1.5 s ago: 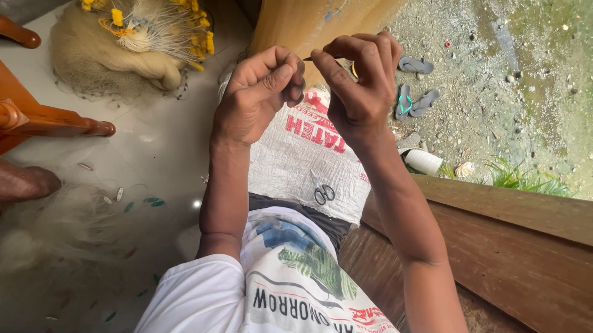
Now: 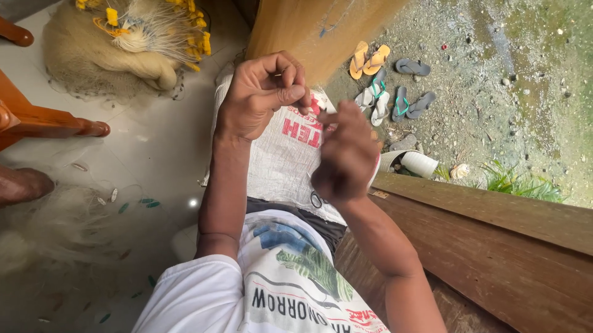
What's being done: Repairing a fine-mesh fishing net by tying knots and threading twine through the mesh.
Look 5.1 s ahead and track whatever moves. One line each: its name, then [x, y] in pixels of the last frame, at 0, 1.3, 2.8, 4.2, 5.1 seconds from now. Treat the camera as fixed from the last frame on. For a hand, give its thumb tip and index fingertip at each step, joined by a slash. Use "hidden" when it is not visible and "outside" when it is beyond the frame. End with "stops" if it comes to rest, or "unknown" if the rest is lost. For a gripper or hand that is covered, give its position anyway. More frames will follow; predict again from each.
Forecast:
golden fine-mesh fishing net: [317, 32] [318, 29] [320, 28] [291, 31] [291, 28]
left hand: [304, 91]/[285, 92] [287, 77]/[287, 77] [312, 77]/[313, 75] [304, 93]/[306, 96] [295, 91]/[298, 99]
right hand: [332, 149]/[323, 154] [310, 126]/[303, 114] [333, 101]/[339, 89] [310, 125]/[306, 129] [313, 129]/[310, 137]

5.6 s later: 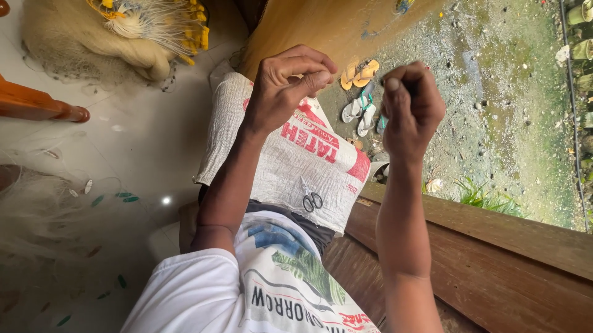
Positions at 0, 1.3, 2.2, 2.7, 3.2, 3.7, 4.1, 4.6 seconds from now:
golden fine-mesh fishing net: [329, 28] [345, 36] [328, 56] [326, 58] [340, 45] [337, 41] [349, 42] [364, 49]
small dark netting needle: hidden hidden hidden hidden [352, 150] [367, 117] [370, 127] [376, 133]
left hand: [329, 75]/[335, 78] [327, 51]/[319, 53] [332, 109]/[308, 95] [329, 111]/[306, 98] [335, 94]/[303, 86] [327, 82]/[332, 76] [344, 65]/[355, 74] [342, 64]/[338, 66]
right hand: [392, 82]/[387, 89] [342, 106]/[337, 111] [328, 139]/[323, 143] [322, 144]/[317, 145] [337, 131]/[334, 129] [350, 98]/[349, 103] [353, 106]/[352, 111] [358, 112]/[355, 117]

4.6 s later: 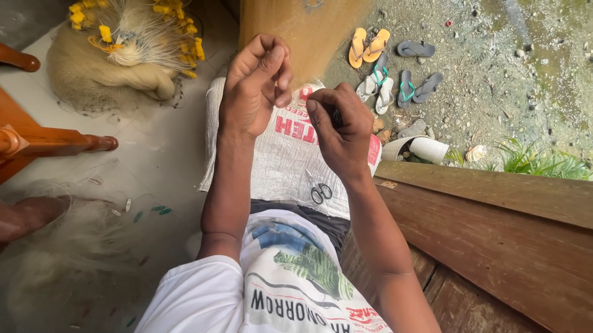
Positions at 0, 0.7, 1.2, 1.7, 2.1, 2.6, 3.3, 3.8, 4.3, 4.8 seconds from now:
golden fine-mesh fishing net: [301, 30] [291, 22] [281, 25] [286, 24] [290, 23] [275, 21] [272, 10] outside [294, 5] [297, 3]
small dark netting needle: [336, 117] [327, 121] [318, 122] [327, 125] [334, 122] [317, 134] [301, 138] [309, 64] [299, 73] [294, 71]
left hand: [283, 51]/[282, 55] [281, 56]/[269, 54] [283, 71]/[273, 58] [294, 79]/[304, 71] [277, 72]/[285, 76] [279, 73]/[277, 78] [274, 77]/[245, 85] [284, 73]/[249, 84] [264, 62]/[222, 60] [276, 70]/[233, 66]
right hand: [311, 99]/[311, 105] [298, 104]/[298, 111] [290, 106]/[291, 113] [300, 106]/[300, 114] [309, 104]/[308, 109] [288, 117]/[292, 117] [275, 122]/[277, 115] [278, 63]/[267, 60] [301, 82]/[294, 60] [296, 68]/[294, 46]

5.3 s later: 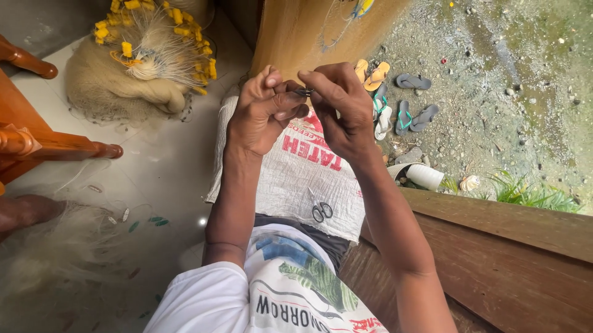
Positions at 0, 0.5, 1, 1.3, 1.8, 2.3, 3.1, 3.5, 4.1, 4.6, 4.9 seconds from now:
golden fine-mesh fishing net: [320, 35] [320, 36] [316, 42] [318, 41] [315, 38] [309, 40] [307, 44] [308, 45] [314, 49] [310, 49] [306, 49]
small dark netting needle: [306, 93] [304, 100] [321, 97] [308, 87] [301, 85] [302, 85] [303, 86] [304, 87] [352, 106] [332, 91] [320, 93]
left hand: [301, 96]/[269, 83] [301, 92]/[270, 81] [292, 90]/[259, 83] [288, 88]/[257, 83] [289, 83]/[276, 78] [289, 83]/[299, 71] [291, 86]/[302, 73] [299, 93]/[310, 79] [299, 90]/[296, 64] [290, 95]/[284, 68] [292, 96]/[284, 71]
right hand: [315, 92]/[301, 72] [299, 100]/[295, 90] [321, 101]/[316, 94] [308, 93]/[303, 84] [303, 89]/[298, 82] [303, 90]/[301, 80] [304, 90]/[301, 82] [310, 93]/[326, 68] [364, 115]/[363, 106] [316, 93]/[317, 90] [309, 87]/[305, 93]

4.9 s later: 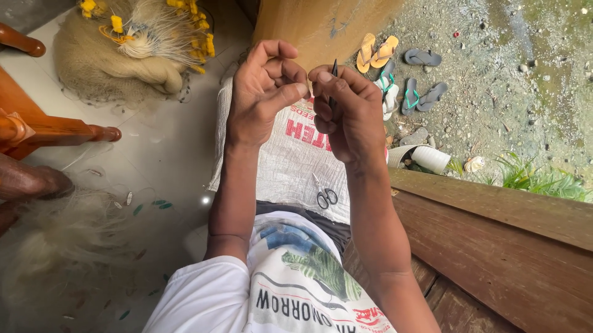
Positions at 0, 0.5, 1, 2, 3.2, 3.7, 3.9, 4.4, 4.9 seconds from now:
small dark netting needle: [334, 83] [342, 79] [359, 70] [365, 99] [353, 121] [356, 91] [363, 80] [349, 110] [339, 92]
left hand: [303, 86]/[294, 58] [303, 88]/[293, 60] [300, 86]/[288, 59] [299, 88]/[286, 63] [295, 87]/[277, 59] [294, 82]/[276, 52] [288, 78]/[274, 51] [285, 81]/[270, 53] [296, 84]/[278, 56]
right hand: [322, 77]/[318, 83] [322, 75]/[320, 75] [331, 73]/[329, 65] [338, 82]/[340, 76] [325, 107]/[327, 112] [336, 70]/[332, 78] [345, 56]/[340, 65] [329, 93]/[326, 102] [325, 76]/[310, 71]

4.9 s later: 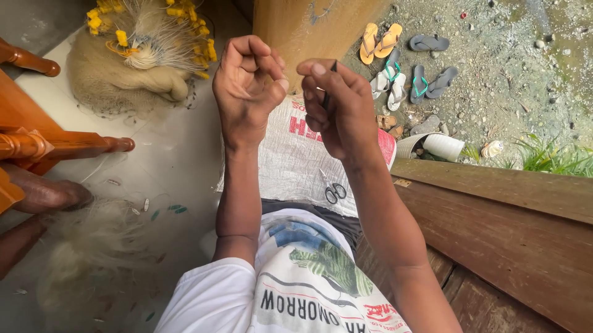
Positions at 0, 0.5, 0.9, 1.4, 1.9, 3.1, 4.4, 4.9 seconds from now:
golden fine-mesh fishing net: [310, 30] [309, 30] [311, 39] [308, 43] [302, 49] [307, 60] [355, 51] [344, 50]
small dark netting needle: [330, 85] [324, 77] [330, 116] [330, 128] [325, 140] [317, 159] [319, 147] [321, 150]
left hand: [285, 80]/[265, 54] [285, 79]/[264, 56] [279, 82]/[263, 59] [282, 89]/[266, 64] [281, 93]/[265, 68] [299, 98]/[316, 99] [294, 86]/[287, 74] [301, 94]/[296, 80]
right hand: [313, 69]/[300, 66] [302, 65]/[301, 70] [302, 110]/[304, 114] [303, 118]/[304, 123] [300, 130]/[302, 134] [299, 143]/[295, 147] [301, 129]/[297, 131] [302, 133]/[298, 135]

